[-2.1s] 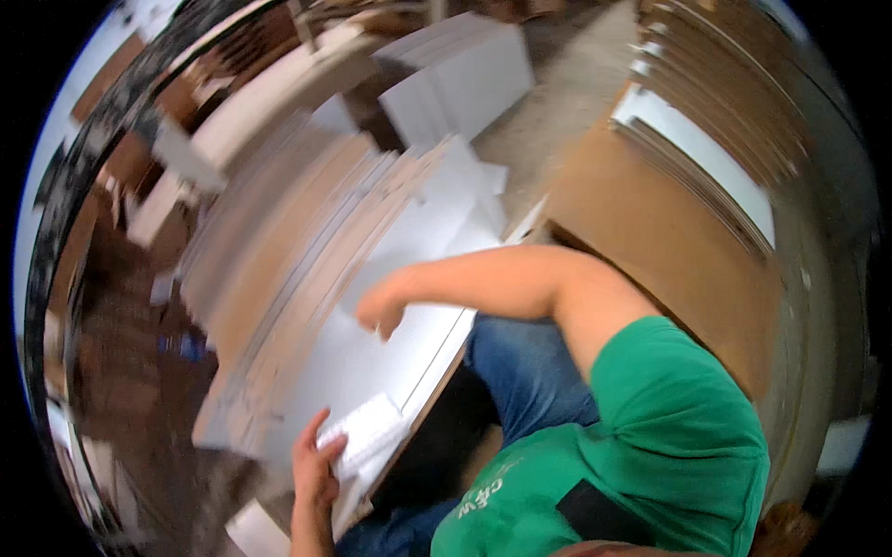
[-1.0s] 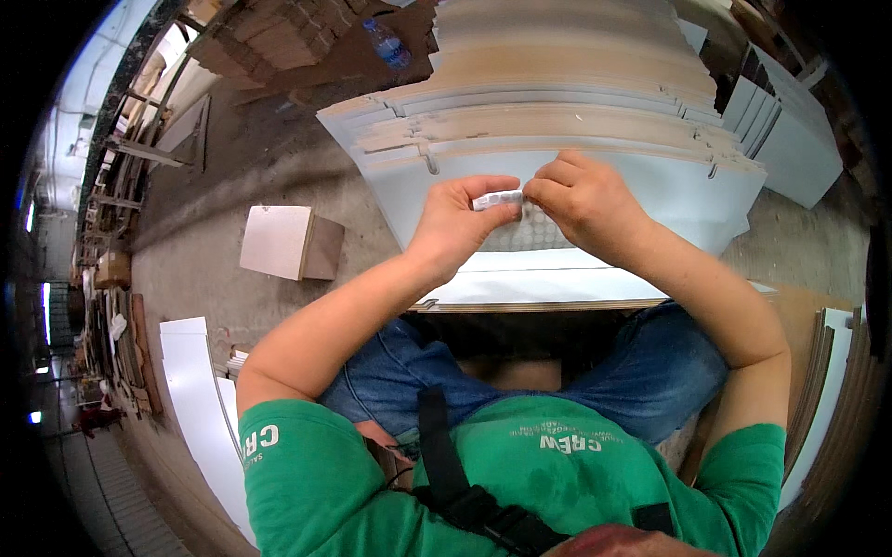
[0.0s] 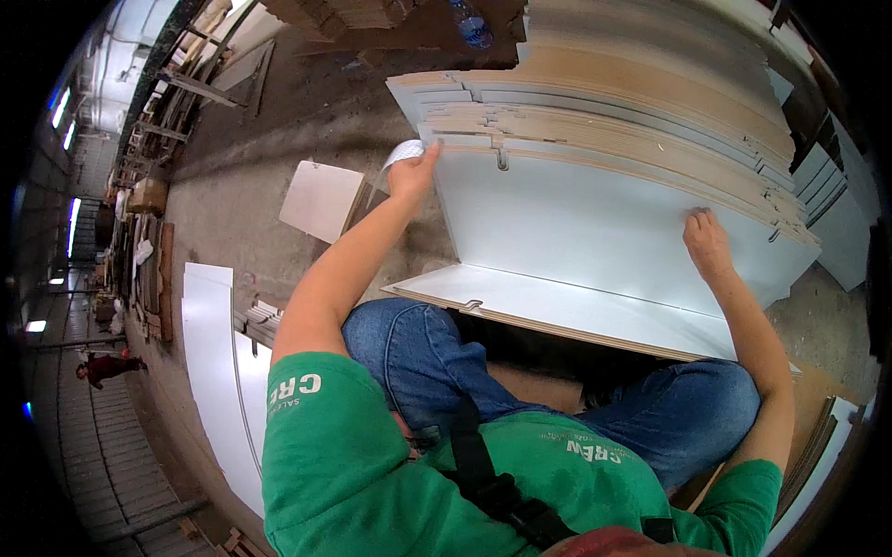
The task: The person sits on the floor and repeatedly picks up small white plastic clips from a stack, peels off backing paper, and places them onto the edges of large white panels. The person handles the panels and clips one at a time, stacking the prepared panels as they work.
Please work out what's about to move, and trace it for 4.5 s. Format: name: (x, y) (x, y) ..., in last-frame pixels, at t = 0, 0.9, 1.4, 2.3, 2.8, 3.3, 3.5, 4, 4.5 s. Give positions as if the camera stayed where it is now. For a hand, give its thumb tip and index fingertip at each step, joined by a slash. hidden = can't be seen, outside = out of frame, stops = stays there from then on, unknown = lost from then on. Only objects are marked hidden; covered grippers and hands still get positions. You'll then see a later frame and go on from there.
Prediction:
white sheet of round stickers: (400, 156) (413, 151) (410, 156) (413, 169) (413, 165) (409, 176) (404, 153) (412, 161) (411, 153)
white notched panel: hidden (589, 224) (589, 236) (599, 310) (599, 310) hidden hidden hidden hidden
white notched panel: hidden hidden hidden (610, 226) (610, 226) (598, 294) (590, 300) stops
white notched panel: hidden hidden hidden hidden hidden (601, 222) (601, 222) (601, 222) (619, 223)
right hand: (692, 228)/(691, 222) (693, 224)/(695, 215) (722, 205)/(727, 205) (710, 215)/(714, 213) (699, 220)/(702, 209) (709, 220)/(711, 210) (704, 215)/(701, 204) (712, 216)/(713, 206) (731, 213)/(740, 202)

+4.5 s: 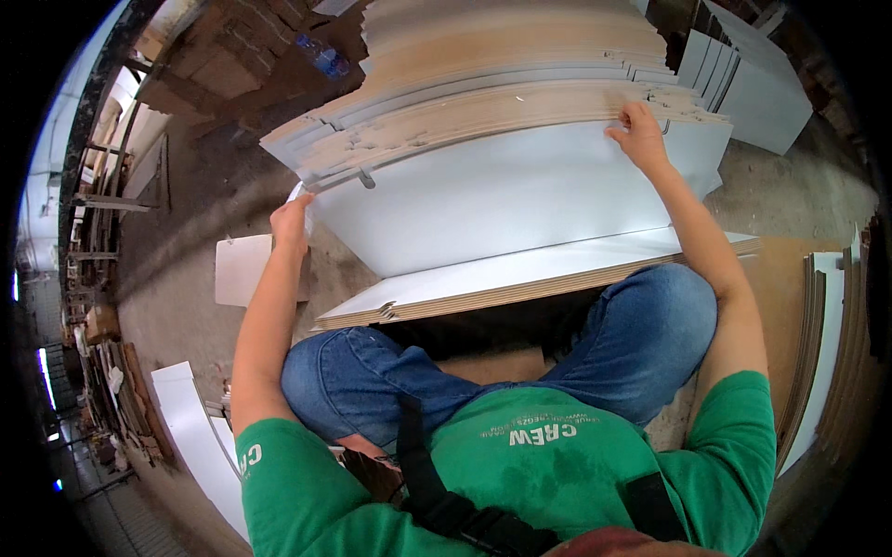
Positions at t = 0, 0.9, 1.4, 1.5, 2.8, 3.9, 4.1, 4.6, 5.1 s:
white sheet of round stickers: (301, 202) (302, 200) (326, 186) (361, 192) (262, 219) (301, 211) (293, 211) (388, 180) (461, 185)
white notched panel: (509, 188) (520, 270) hidden hidden hidden hidden hidden hidden hidden
white notched panel: hidden (504, 197) (497, 273) (497, 273) (497, 273) hidden hidden hidden hidden
white notched panel: hidden hidden hidden hidden hidden (511, 190) (516, 187) (528, 267) (528, 267)
left hand: (311, 196)/(309, 201) (312, 201)/(304, 198) (319, 210)/(301, 164) (349, 215)/(333, 162) (301, 195)/(299, 201) (358, 174)/(329, 198) (352, 179)/(320, 195) (372, 220)/(373, 193) (457, 208)/(437, 154)
right hand: (619, 132)/(624, 118) (617, 131)/(622, 115) (563, 207)/(560, 190) (519, 175)/(518, 162) (566, 150)/(560, 142) (585, 139)/(583, 130) (592, 113)/(604, 107) (517, 156)/(505, 143) (499, 179)/(474, 140)

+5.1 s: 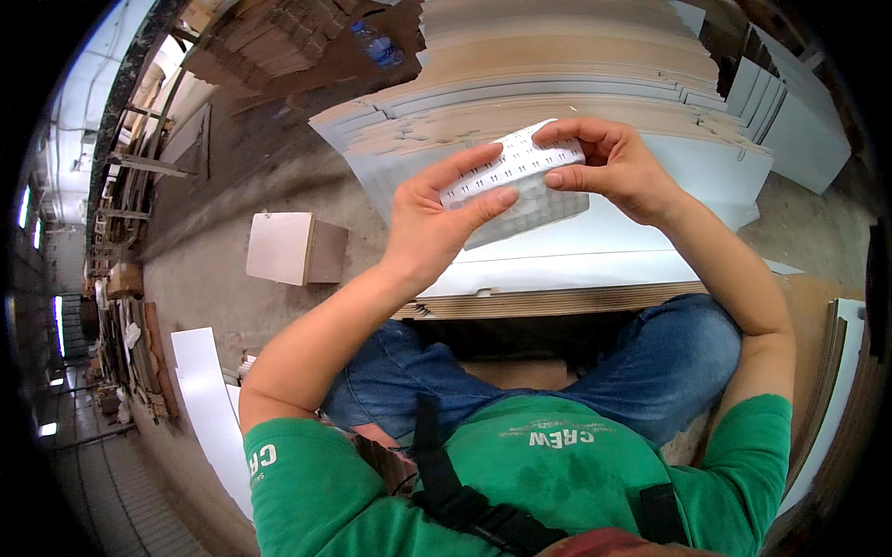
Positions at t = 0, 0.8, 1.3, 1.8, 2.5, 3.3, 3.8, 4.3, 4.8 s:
white sheet of round stickers: (519, 184) (514, 211) (519, 192) (531, 246) (317, 140) (340, 187) (350, 205) (348, 219) (348, 195)
white notched panel: (602, 223) (602, 223) (602, 223) (602, 223) (602, 223) (551, 203) (558, 272) hidden hidden
white notched panel: hidden hidden hidden hidden hidden hidden (549, 195) (559, 261) (555, 270)
left hand: (513, 204)/(497, 151) (486, 180)/(489, 174) (473, 173)/(477, 161) (516, 220)/(520, 198) (371, 161)/(310, 146) (389, 182)/(360, 182) (405, 157)/(357, 184) (391, 184)/(352, 186) (398, 158)/(362, 178)
right hand: (556, 182)/(535, 142) (557, 166)/(550, 167) (569, 151)/(569, 145) (525, 208)/(500, 194) (616, 167)/(616, 163) (612, 125)/(617, 123) (622, 157)/(618, 146) (622, 139)/(624, 131) (634, 146)/(628, 130)

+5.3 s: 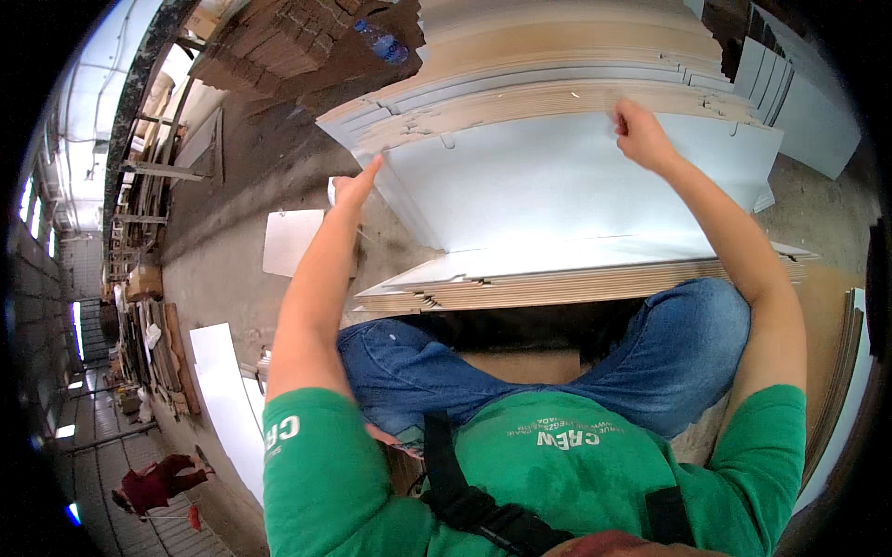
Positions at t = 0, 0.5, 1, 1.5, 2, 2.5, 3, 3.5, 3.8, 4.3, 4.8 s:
white sheet of round stickers: (336, 191) (351, 193) (482, 198) (512, 180) (514, 206) (515, 220) (414, 216) (399, 222) (378, 227) (400, 198) (366, 217)
white notched panel: (551, 178) (549, 182) (561, 254) (561, 254) (561, 254) (561, 254) (561, 254) (561, 254) hidden hidden hidden
white notched panel: hidden hidden (574, 203) (574, 203) (574, 203) (574, 203) (574, 203) (546, 178) (565, 254) (572, 254) hidden
white notched panel: hidden hidden hidden hidden hidden hidden hidden hidden (558, 176) (561, 177) (573, 253)
left hand: (384, 160)/(346, 182) (380, 164)/(357, 177) (455, 201)/(440, 169) (503, 189)/(501, 160) (510, 196)/(513, 170) (499, 195)/(503, 182) (409, 189)/(401, 138) (397, 192)/(404, 154) (379, 195)/(400, 154) (416, 191)/(421, 140) (375, 193)/(373, 157)
right hand: (627, 134)/(621, 121) (643, 113)/(650, 105) (554, 125)/(545, 150) (549, 138)/(548, 129) (539, 182)/(522, 170) (537, 204)/(529, 195) (605, 151)/(605, 150) (644, 129)/(650, 126) (628, 132)/(631, 125) (645, 123)/(651, 117) (628, 143)/(617, 127)

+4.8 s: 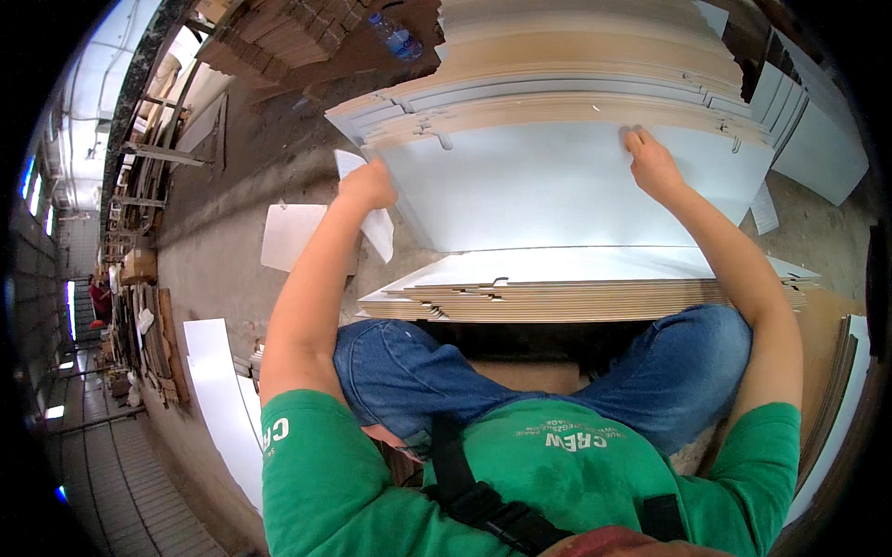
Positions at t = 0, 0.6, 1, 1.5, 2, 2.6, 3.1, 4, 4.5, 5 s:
white sheet of round stickers: (371, 216) (398, 217) (328, 218) (392, 217) (335, 198) (501, 164) (506, 182) (345, 183) (371, 193) (384, 219)
white notched panel: (560, 187) (561, 188) (572, 261) (572, 261) hidden hidden hidden hidden hidden hidden
white notched panel: hidden hidden (556, 183) (556, 183) (575, 236) (577, 259) stops
white notched panel: hidden hidden hidden hidden (586, 203) (586, 203) (586, 203) (586, 203) (586, 203) (539, 189)
left hand: (382, 192)/(381, 155) (392, 183)/(402, 149) (353, 192)/(357, 182) (389, 190)/(386, 146) (327, 193)/(349, 173) (496, 170)/(502, 146) (493, 176)/(500, 154) (369, 179)/(373, 165) (392, 194)/(393, 142) (378, 187)/(395, 157)
right hand: (641, 158)/(631, 141) (642, 131)/(650, 124) (640, 144)/(637, 131) (654, 134)/(659, 125) (604, 188)/(617, 202) (567, 155)/(561, 143) (564, 172)/(560, 159) (604, 159)/(606, 155) (648, 149)/(654, 144) (612, 134)/(609, 119)

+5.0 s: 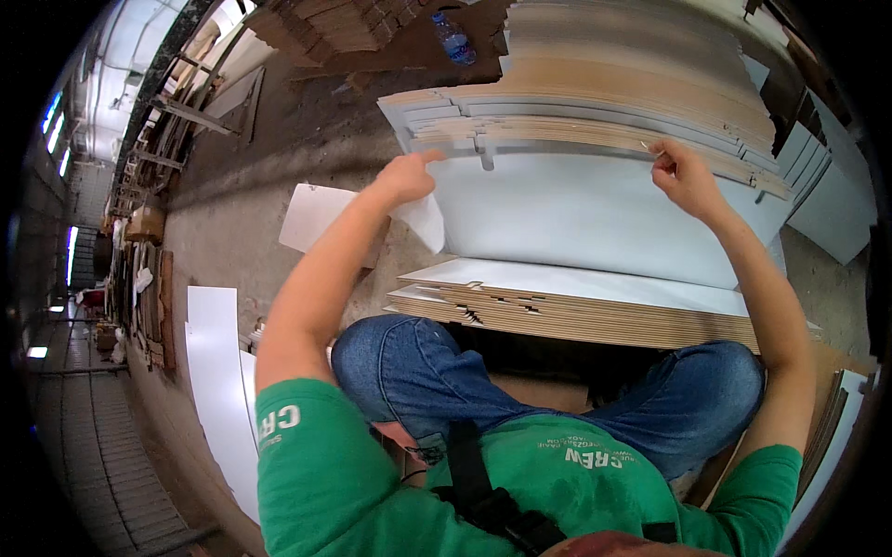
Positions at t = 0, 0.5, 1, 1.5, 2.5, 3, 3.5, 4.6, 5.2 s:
white sheet of round stickers: (421, 217) (408, 199) (403, 223) (465, 172) (586, 188) (571, 199) (569, 187) (495, 200) (367, 137)
white notched panel: (585, 213) (580, 281) (580, 281) hidden hidden hidden hidden hidden hidden
white notched panel: hidden (572, 204) (579, 209) (591, 280) stops
left hand: (422, 184)/(441, 157) (418, 183)/(416, 138) (408, 191)/(420, 151) (443, 176)/(454, 146) (565, 185)/(560, 157) (537, 170)/(538, 159) (523, 164)/(528, 150) (475, 190)/(466, 166) (404, 135)/(394, 146)
right hand: (655, 172)/(654, 157) (640, 182)/(633, 171) (645, 155)/(650, 145) (583, 187)/(575, 165) (614, 188)/(603, 160) (629, 160)/(617, 164) (627, 152)/(624, 142) (608, 157)/(599, 161) (662, 183)/(663, 179)

